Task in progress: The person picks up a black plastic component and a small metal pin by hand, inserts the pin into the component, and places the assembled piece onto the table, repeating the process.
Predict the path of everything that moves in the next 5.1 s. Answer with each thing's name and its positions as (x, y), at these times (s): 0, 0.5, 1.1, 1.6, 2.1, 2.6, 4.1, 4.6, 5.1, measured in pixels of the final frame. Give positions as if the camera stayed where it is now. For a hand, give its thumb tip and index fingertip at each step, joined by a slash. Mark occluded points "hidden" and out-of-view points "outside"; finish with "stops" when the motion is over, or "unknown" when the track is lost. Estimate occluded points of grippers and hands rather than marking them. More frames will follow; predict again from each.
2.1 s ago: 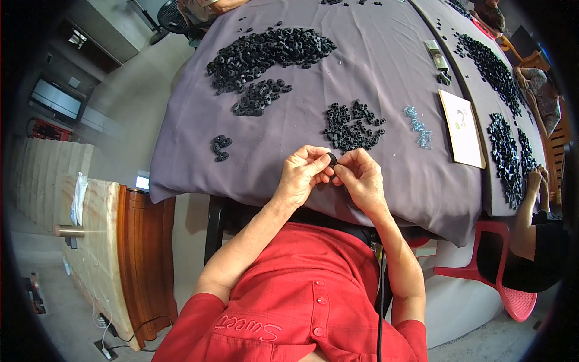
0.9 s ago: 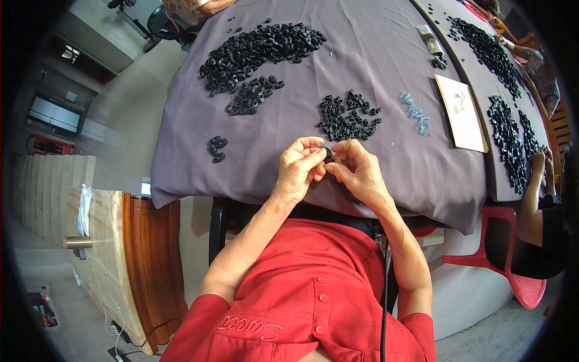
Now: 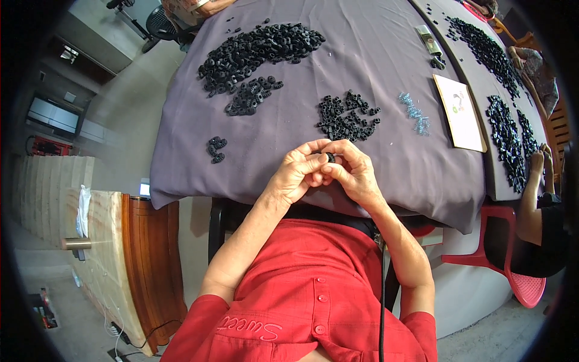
left hand: (321, 152)/(328, 143) (316, 151)/(319, 145) (229, 142)/(223, 139) (234, 142)/(226, 140) (192, 189)/(194, 188) (217, 193)/(215, 189) (256, 115)/(252, 107) (261, 119)/(261, 116) (267, 122)/(264, 117)
right hand: (323, 165)/(325, 152) (330, 166)/(331, 139) (329, 159)/(327, 146) (327, 160)/(325, 150) (330, 158)/(327, 149) (330, 160)/(327, 152) (322, 165)/(319, 157) (425, 136)/(426, 131) (429, 133)/(430, 132)

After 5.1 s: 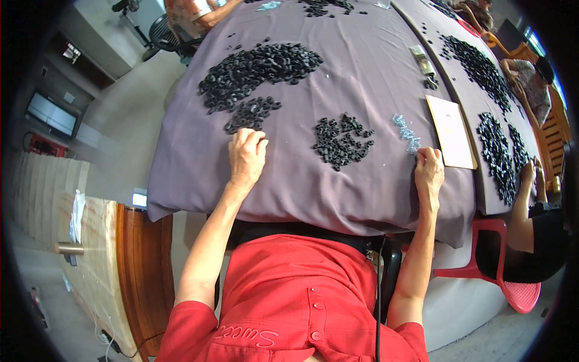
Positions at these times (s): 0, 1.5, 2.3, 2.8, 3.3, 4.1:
left hand: (265, 141)/(263, 136) (310, 156)/(319, 152) (315, 161)/(316, 161) (318, 166)/(320, 166) (310, 161)/(313, 158) (311, 162)/(314, 159)
right hand: (421, 154)/(422, 152) (335, 172)/(333, 167) (333, 174)/(333, 170) (328, 178)/(330, 170) (348, 168)/(349, 164) (336, 174)/(335, 167)

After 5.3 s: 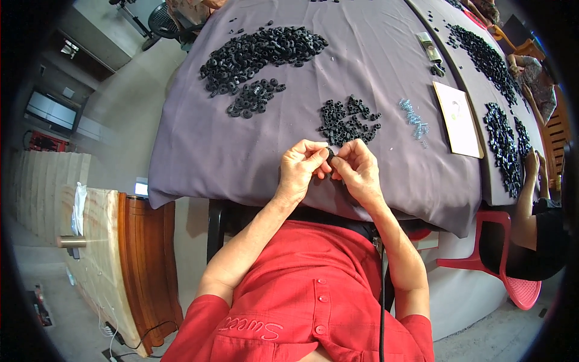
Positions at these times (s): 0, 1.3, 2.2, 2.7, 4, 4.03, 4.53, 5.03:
black plastic ring component: (329, 155) (332, 159) (325, 160) (325, 161) (224, 142) stops
black plastic ring component: hidden hidden hidden hidden hidden hidden (323, 140) (330, 149)
small metal spring pin: hidden hidden hidden (419, 145) hidden hidden hidden (334, 154)
left hand: (325, 149)/(325, 147) (325, 151)/(332, 142) (318, 147)/(324, 147) (319, 148)/(325, 150) (268, 109)/(259, 105) (267, 108)/(259, 105) (316, 137)/(318, 133) (325, 144)/(324, 144)
right hand: (334, 158)/(341, 157) (325, 170)/(328, 149) (405, 138)/(409, 137) (421, 144)/(425, 144) (379, 143)/(383, 142) (379, 143)/(383, 142) (364, 149)/(363, 143) (339, 159)/(339, 149)

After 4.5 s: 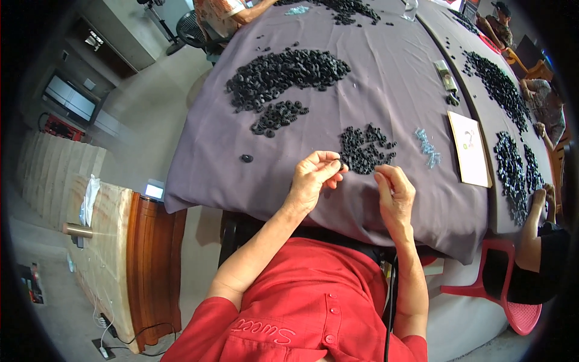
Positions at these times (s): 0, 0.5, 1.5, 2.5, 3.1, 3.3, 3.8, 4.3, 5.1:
black plastic ring component: (341, 164) (348, 173) stops
small black plastic insert: hidden hidden hidden (380, 168) (357, 180) (352, 179) stops
left hand: (335, 161)/(337, 157) (343, 168)/(342, 168) (336, 169)/(339, 167) (337, 170)/(338, 167) (338, 170)/(338, 166) (340, 171)/(340, 168) (342, 172)/(342, 171) (344, 176)/(344, 174) (339, 171)/(339, 168)
right hand: (379, 176)/(379, 170) (355, 183)/(356, 174) (396, 169)/(396, 164) (379, 170)/(380, 161) (358, 179)/(357, 175) (354, 179)/(353, 177) (351, 181)/(354, 182) (351, 182)/(356, 183) (351, 179)/(353, 179)

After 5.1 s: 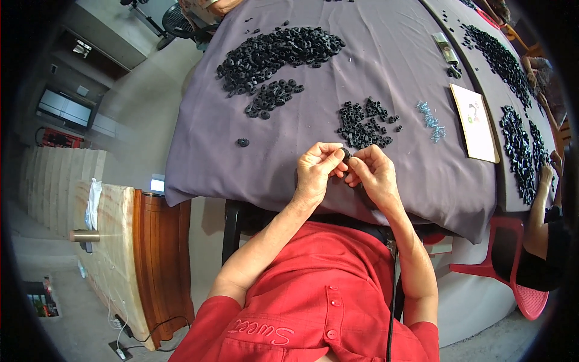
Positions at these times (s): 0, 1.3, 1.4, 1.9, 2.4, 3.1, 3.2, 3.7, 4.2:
right hand: (353, 158)/(355, 157) (352, 159)/(353, 164) (352, 158)/(353, 164) (349, 159)/(350, 165) (338, 179)/(344, 153) (343, 173)/(345, 155) (343, 172)/(345, 153) (425, 147)/(427, 142) (436, 148)/(438, 146)

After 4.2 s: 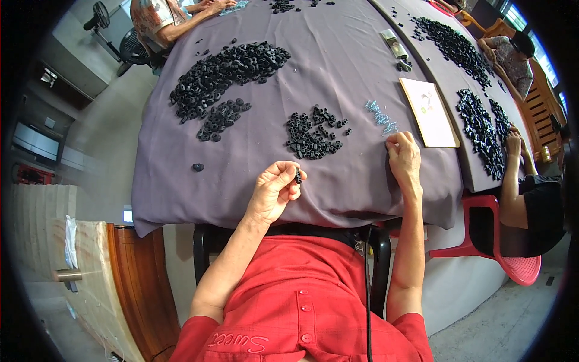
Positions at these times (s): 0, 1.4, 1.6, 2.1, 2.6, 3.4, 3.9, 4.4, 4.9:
black plastic ring component: (298, 176) (203, 164) (198, 172) stops
small metal spring pin: hidden (388, 140) (386, 142) (360, 165) hidden hidden hidden (316, 172) (316, 173)
black plastic ring component: hidden hidden hidden hidden hidden hidden (244, 141) (307, 171) (312, 171)
left hand: (289, 166)/(295, 167) (215, 160)/(209, 151) (296, 163)/(295, 158) (358, 170)/(356, 167) (293, 144)/(291, 142) (221, 136)/(213, 135) (247, 149)/(243, 139) (311, 178)/(308, 166) (309, 174)/(309, 164)
right hand: (390, 144)/(391, 141) (394, 143)/(392, 137) (388, 147)/(387, 142) (364, 166)/(362, 160) (349, 151)/(347, 155) (348, 152)/(347, 155) (347, 156)/(346, 155) (322, 172)/(319, 169) (322, 172)/(320, 170)

